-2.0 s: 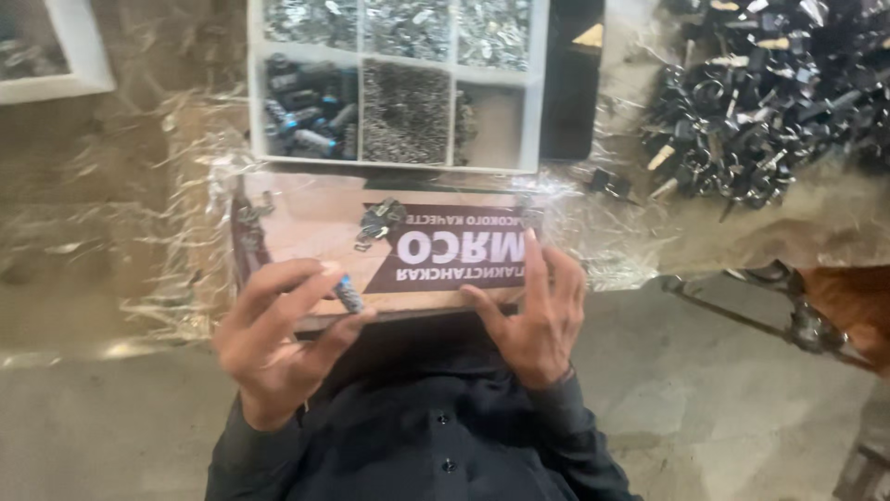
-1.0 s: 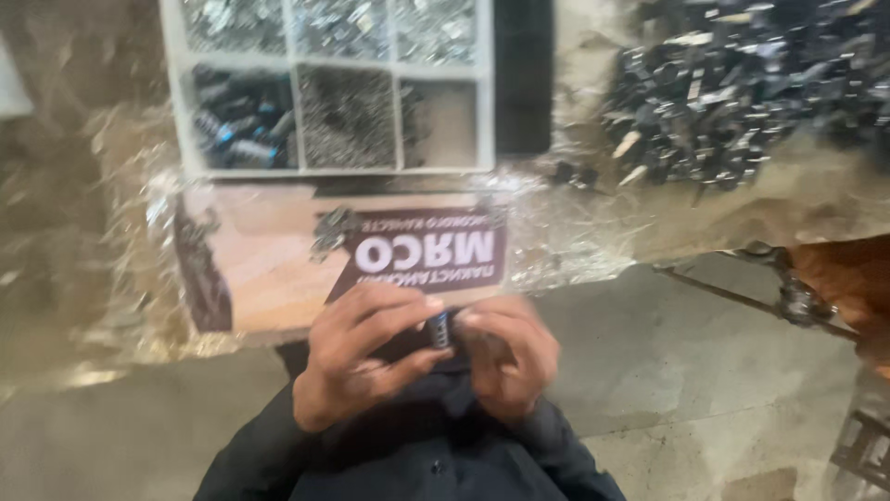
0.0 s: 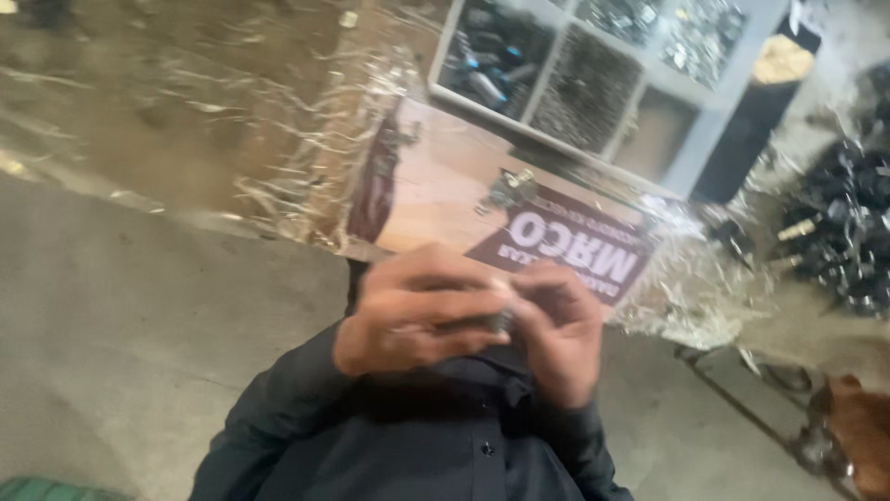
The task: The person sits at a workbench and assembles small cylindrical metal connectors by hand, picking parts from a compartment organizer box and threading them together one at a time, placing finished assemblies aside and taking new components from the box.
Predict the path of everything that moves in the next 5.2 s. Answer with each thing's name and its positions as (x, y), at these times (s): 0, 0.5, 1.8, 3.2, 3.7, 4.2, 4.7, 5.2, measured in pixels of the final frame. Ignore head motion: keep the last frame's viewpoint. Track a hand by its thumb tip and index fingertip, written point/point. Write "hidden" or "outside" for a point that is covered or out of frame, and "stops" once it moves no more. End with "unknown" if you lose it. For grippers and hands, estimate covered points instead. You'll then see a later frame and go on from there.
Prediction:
metal lock cylinder with blue cap: (501, 320) (319, 235) (461, 309) (548, 307) (477, 274) (532, 320) (549, 304) (554, 306)
left hand: (489, 335)/(499, 294) (337, 258)/(301, 208) (465, 331)/(464, 285) (535, 327)/(552, 294) (479, 296)/(473, 250) (522, 337)/(534, 297) (540, 323)/(550, 283) (541, 318)/(562, 289)
right hand: (508, 303)/(510, 276) (393, 243)/(401, 205) (514, 315)/(517, 305) (548, 303)/(568, 275) (493, 284)/(523, 243) (522, 362)/(536, 352) (572, 322)/(588, 323) (549, 316)/(565, 305)

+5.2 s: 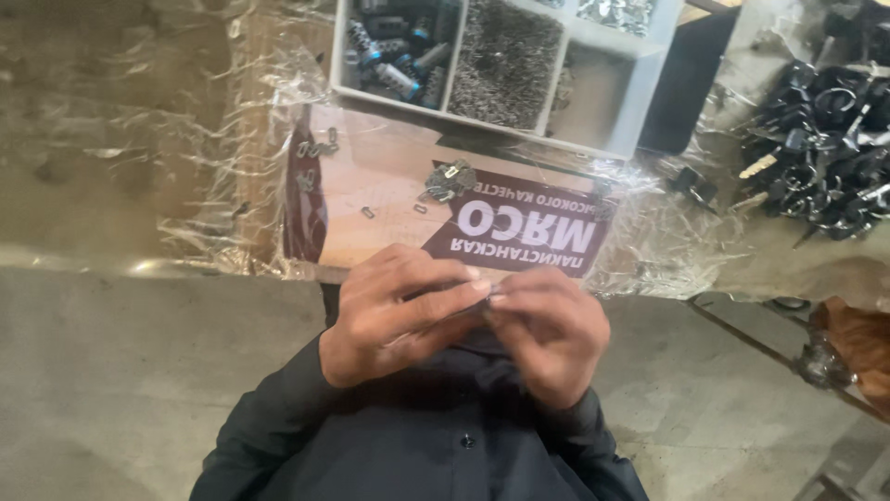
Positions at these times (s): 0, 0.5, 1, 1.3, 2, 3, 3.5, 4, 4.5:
metal lock cylinder with blue cap: (487, 302) (498, 301) (517, 297) (544, 322) (530, 341) (440, 344) (491, 368) (482, 357) (399, 321)
left hand: (474, 318)/(482, 287) (498, 320)/(501, 280) (515, 320)/(519, 277) (539, 344)/(549, 304) (526, 360)/(532, 324) (449, 357)/(432, 328) (484, 382)/(489, 352) (476, 375)/(480, 343) (411, 340)/(388, 301)
right hand: (489, 310)/(502, 297) (562, 246)/(608, 215) (539, 301)/(536, 285) (549, 306)/(547, 294) (537, 328)/(536, 316) (430, 300)/(426, 278) (523, 380)/(536, 376) (492, 360)/(500, 355) (423, 290)/(441, 252)

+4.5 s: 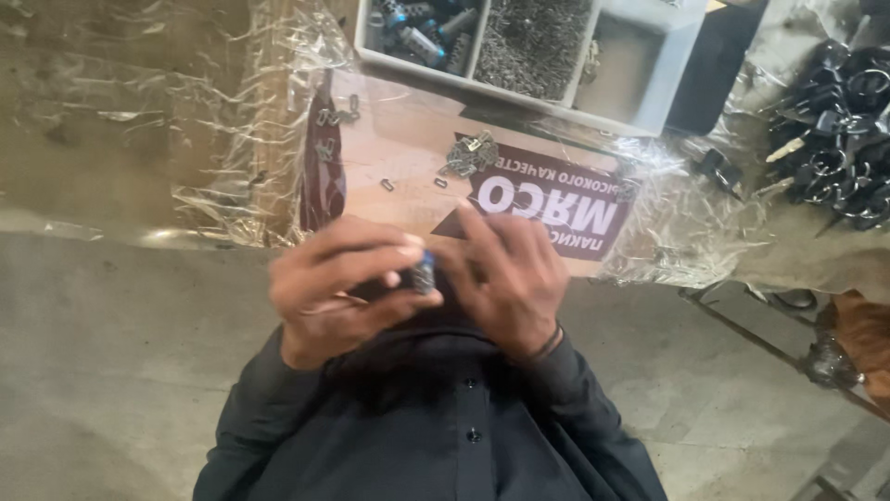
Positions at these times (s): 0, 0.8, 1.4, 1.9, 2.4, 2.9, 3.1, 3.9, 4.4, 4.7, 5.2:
metal lock cylinder with blue cap: (423, 273) (499, 280) (515, 282) (544, 278) (559, 285) (535, 292) (530, 288) (604, 252) (596, 268) (585, 283) (563, 285)
key with black plastic head: (718, 170) (718, 170) (718, 170) (718, 170) (718, 170) (718, 170) (718, 170) (724, 202) (595, 279) (578, 274) (567, 268)
small flat metal lock wafer: (441, 182) (513, 306) hidden hidden hidden hidden hidden hidden hidden hidden hidden
left hand: (434, 295)/(413, 248) (493, 301)/(498, 256) (512, 300)/(523, 260) (539, 302)/(550, 251) (548, 308)/(561, 259) (537, 310)/(537, 263) (531, 311)/(534, 262) (569, 275)/(618, 247) (571, 283)/(608, 250) (564, 296)/(596, 267) (546, 302)/(573, 270)
right hand: (442, 250)/(464, 206) (517, 289)/(537, 290) (526, 300)/(532, 270) (551, 242)/(631, 190) (575, 297)/(589, 289) (544, 303)/(551, 295) (542, 307)/(556, 289) (747, 184)/(777, 178) (651, 297)/(667, 279) (639, 296)/(645, 274) (613, 288)/(627, 286)

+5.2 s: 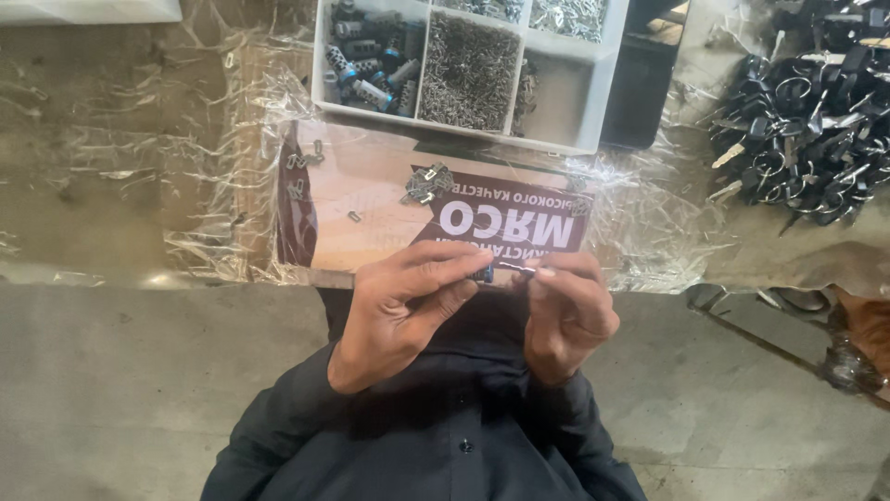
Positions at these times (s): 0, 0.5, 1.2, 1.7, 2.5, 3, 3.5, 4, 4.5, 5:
metal lock cylinder with blue cap: (480, 273) (463, 267) (451, 267) (404, 249) (411, 257) (419, 246) hidden hidden hidden hidden
key with black plastic head: (527, 271) (517, 273) (486, 263) (539, 249) (480, 258) (452, 246) hidden hidden hidden hidden
metal lock cylinder with blue cap: hidden hidden hidden hidden hidden hidden outside outside (863, 42) (721, 147)
left hand: (470, 290)/(484, 257) (454, 276)/(464, 243) (445, 272)/(444, 252) (410, 260)/(398, 235) (407, 262)/(396, 242) (409, 256)/(395, 238) (345, 239)/(317, 220) (343, 178)/(296, 134) (352, 170)/(305, 106) (322, 146)/(251, 74)
right hand: (537, 276)/(543, 270) (526, 278)/(547, 254) (487, 272)/(493, 251) (552, 254)/(563, 244) (483, 265)/(496, 247) (446, 255)/(452, 238) (566, 101)/(576, 87) (763, 25)/(816, 5) (857, 52)/(845, 54) (713, 145)/(737, 137)

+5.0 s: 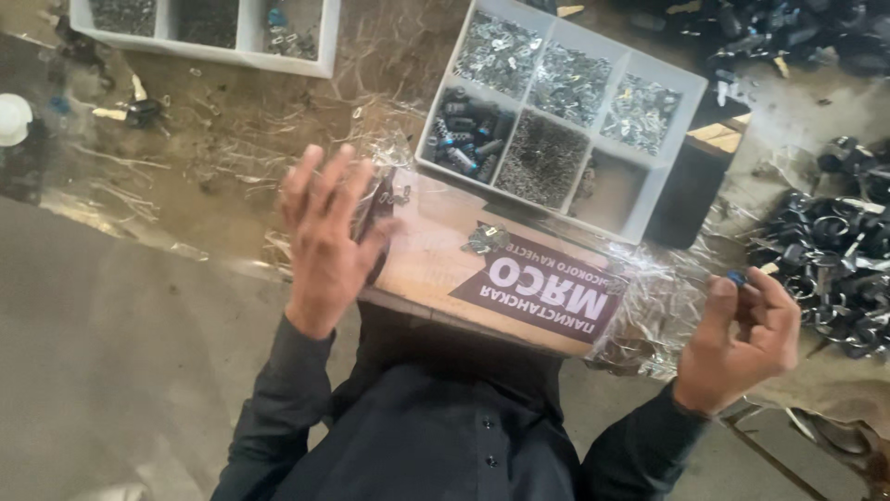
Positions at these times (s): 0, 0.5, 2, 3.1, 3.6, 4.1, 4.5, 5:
metal lock cylinder with blue cap: (731, 283) (588, 297) (522, 105) (510, 120) (511, 134) (510, 135) (508, 141) (500, 108)
left hand: (401, 217)/(366, 160) (474, 168)/(492, 153) (511, 125)/(520, 55) (497, 130)/(500, 77) (494, 141)/(501, 86) (500, 150)/(499, 91) (495, 151)/(500, 95) (493, 128)/(491, 66)
right hand: (723, 280)/(746, 278) (588, 311)/(604, 282) (551, 109)/(553, 93) (527, 112)/(521, 115) (526, 122)/(518, 123) (529, 121)/(519, 126) (521, 129)/(525, 123) (535, 98)/(544, 89)

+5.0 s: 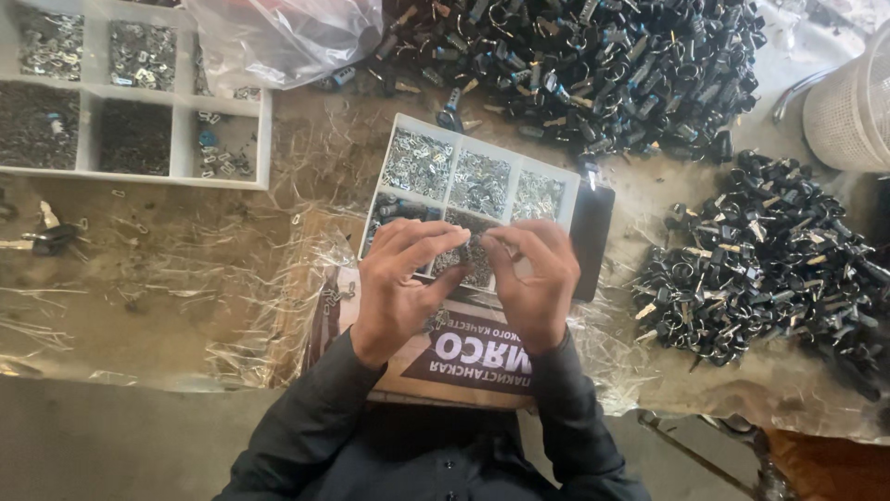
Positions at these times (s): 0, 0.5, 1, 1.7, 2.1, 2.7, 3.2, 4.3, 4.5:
metal lock cylinder with blue cap: (464, 252) (466, 248) (463, 253) (462, 256) (461, 256) (457, 240) (454, 243) (452, 248) (447, 249)
left hand: (464, 270)/(461, 235) (465, 264)/(463, 231) (462, 267)/(460, 237) (460, 268)/(462, 238) (459, 269)/(461, 239) (453, 257)/(455, 221) (452, 256)/(449, 223) (449, 266)/(448, 225) (443, 267)/(446, 227)
right hand: (490, 244)/(494, 237) (481, 246)/(479, 244) (481, 248)/(473, 254) (474, 259)/(475, 256) (475, 263)/(474, 261) (478, 234)/(482, 221) (470, 242)/(470, 239) (465, 247)/(462, 243) (456, 250)/(459, 243)

